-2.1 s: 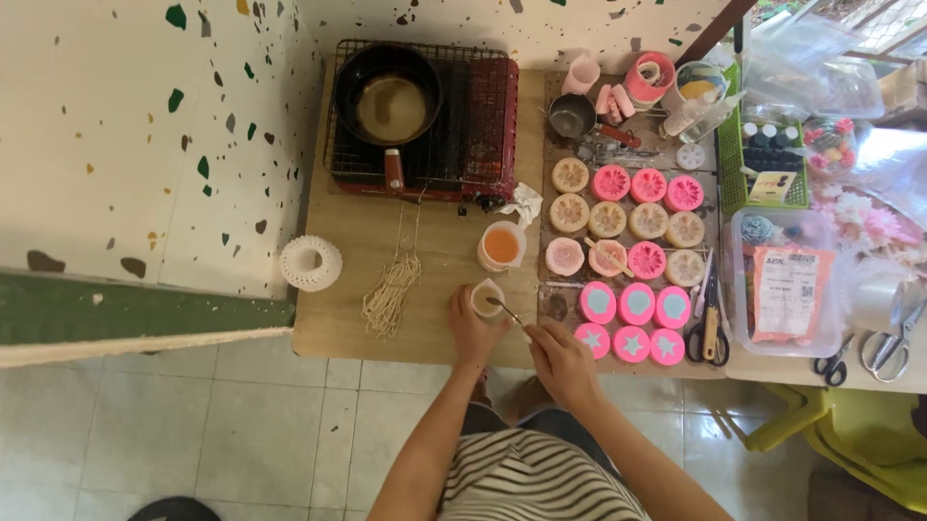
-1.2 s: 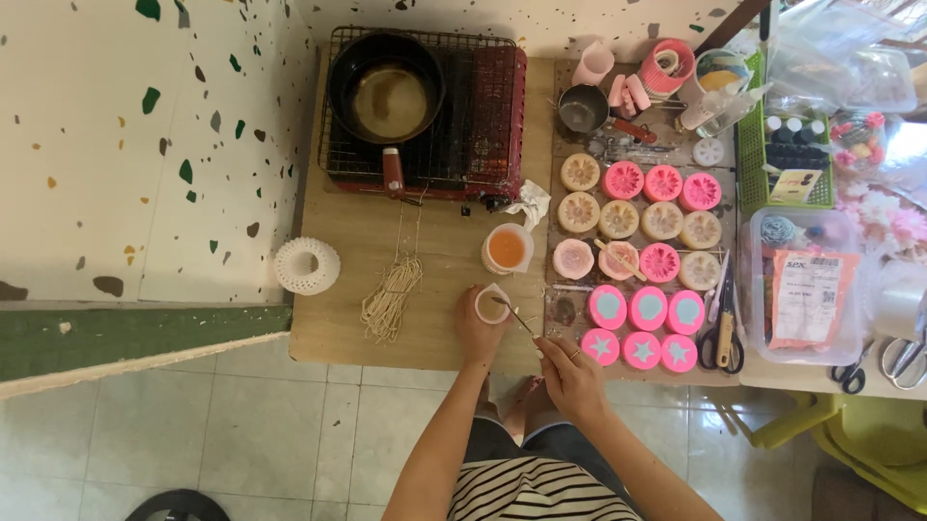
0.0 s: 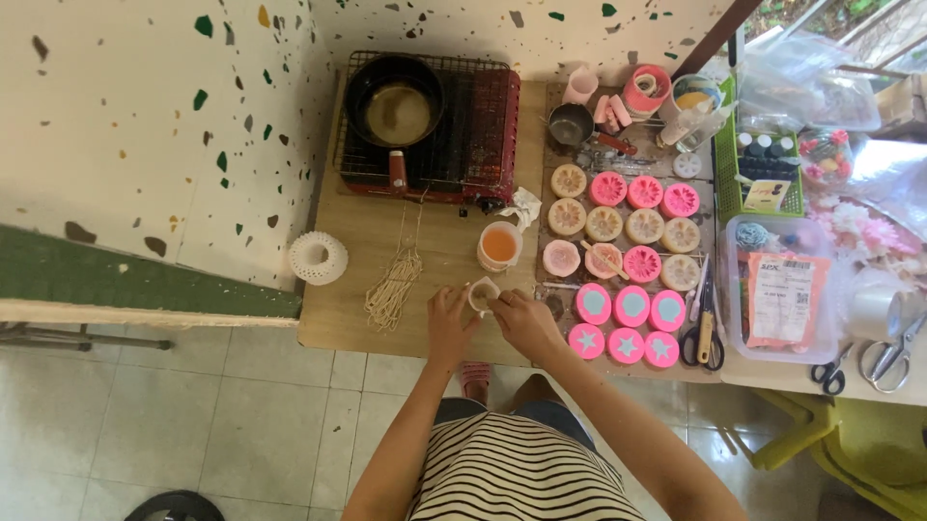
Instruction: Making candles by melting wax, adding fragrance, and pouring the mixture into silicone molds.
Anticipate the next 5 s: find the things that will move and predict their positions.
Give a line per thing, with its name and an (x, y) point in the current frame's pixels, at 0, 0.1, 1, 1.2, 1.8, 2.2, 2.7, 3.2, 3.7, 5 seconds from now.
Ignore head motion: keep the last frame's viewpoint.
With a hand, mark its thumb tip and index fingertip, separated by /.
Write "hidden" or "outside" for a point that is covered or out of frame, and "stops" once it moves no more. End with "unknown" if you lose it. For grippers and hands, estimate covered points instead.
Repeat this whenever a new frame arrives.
right hand: (495, 314)/(491, 305) (498, 309)/(493, 301) (490, 307)/(486, 300) (487, 311)/(485, 303) (491, 306)/(485, 295) (487, 309)/(482, 301) (489, 310)/(485, 301) (487, 316)/(484, 308) (489, 319)/(486, 309) (486, 296)/(489, 295)

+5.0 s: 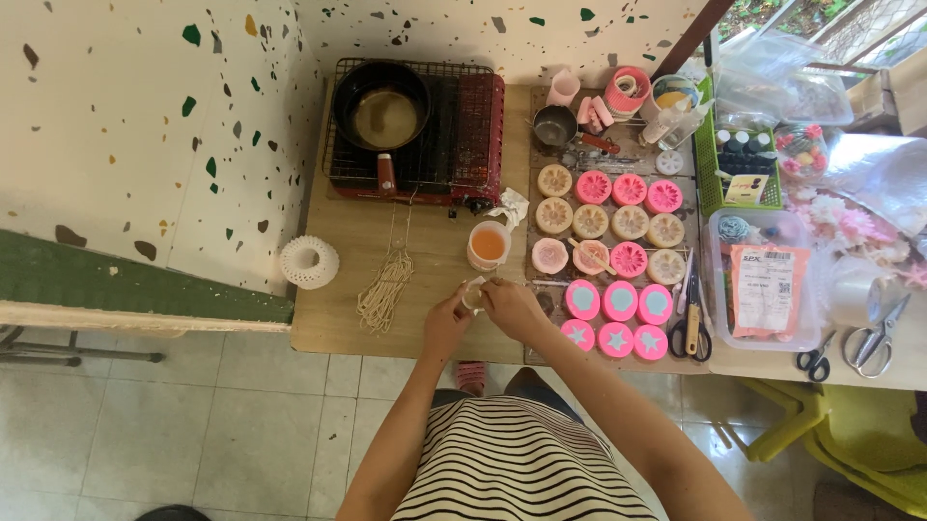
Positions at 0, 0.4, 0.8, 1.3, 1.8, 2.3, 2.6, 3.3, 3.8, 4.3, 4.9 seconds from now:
long thin metal spoon: hidden (481, 279) (480, 279) (479, 281) (478, 282) (478, 280) (479, 279) hidden hidden hidden (495, 296)
right hand: (482, 295)/(485, 294) (481, 292)/(481, 288) (477, 294)/(482, 295) (476, 293)/(480, 290) (479, 293)/(481, 290) (480, 294)/(486, 293) (481, 294)/(487, 294) (477, 294)/(484, 293) (477, 293)/(478, 289) (474, 291)/(479, 290) (510, 315)/(504, 304)

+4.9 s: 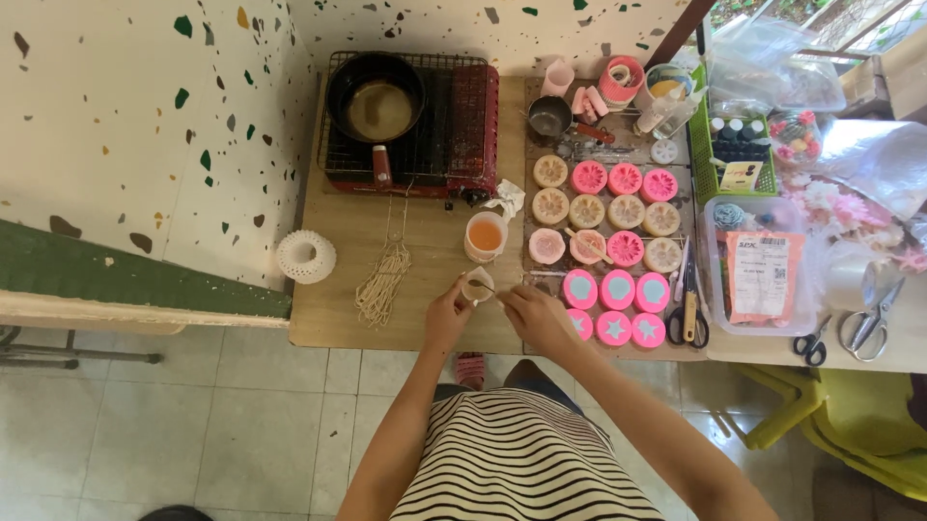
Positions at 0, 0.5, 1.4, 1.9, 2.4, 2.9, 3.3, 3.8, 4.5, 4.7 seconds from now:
small clear measuring cup: (477, 287) (476, 287) (479, 286) (479, 287) (480, 289) (473, 272) (468, 253) stops
long thin metal spoon: (491, 289) (498, 297) (517, 292) (534, 285) (553, 288) (564, 293) (573, 288) stops
left hand: (472, 305)/(463, 272) (474, 306)/(463, 273) (473, 296)/(473, 304) (471, 297)/(472, 301) (468, 299)/(468, 302) (459, 278)/(459, 283) (456, 252)/(454, 261) (455, 243)/(447, 253) stops
right hand: (507, 308)/(500, 297) (517, 327)/(509, 312) (547, 315)/(543, 305) (574, 307)/(565, 298) (591, 305)/(582, 300) (601, 310)/(592, 303) (612, 308)/(601, 303) stops

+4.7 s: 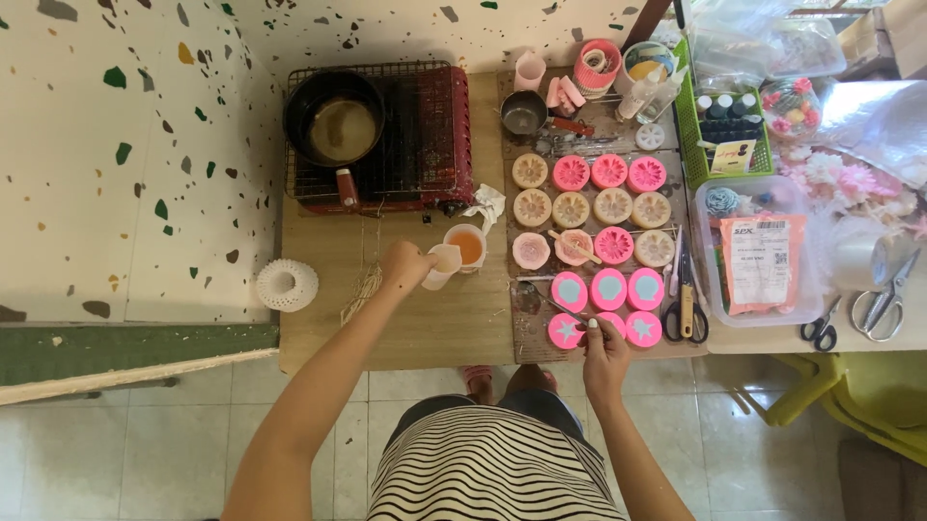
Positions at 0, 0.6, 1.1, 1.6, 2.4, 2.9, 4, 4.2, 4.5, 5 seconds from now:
small clear measuring cup: (442, 265) (455, 290) (457, 302) (458, 302) (459, 301) (458, 300) (452, 305) stops
long thin metal spoon: (555, 305) (539, 298) (471, 309) (457, 307) (452, 305) (452, 301) (454, 293) (454, 294) hidden hidden
left hand: (433, 262)/(421, 272) (439, 293)/(441, 299) (447, 308)/(444, 312) (451, 312)/(447, 313) (452, 313)/(448, 314) (453, 315)/(449, 317) (458, 320)/(443, 288) stops
right hand: (593, 322)/(582, 316) (588, 314)/(576, 307) (496, 321)/(493, 312) (464, 315)/(459, 308) (455, 313)/(451, 308) stops

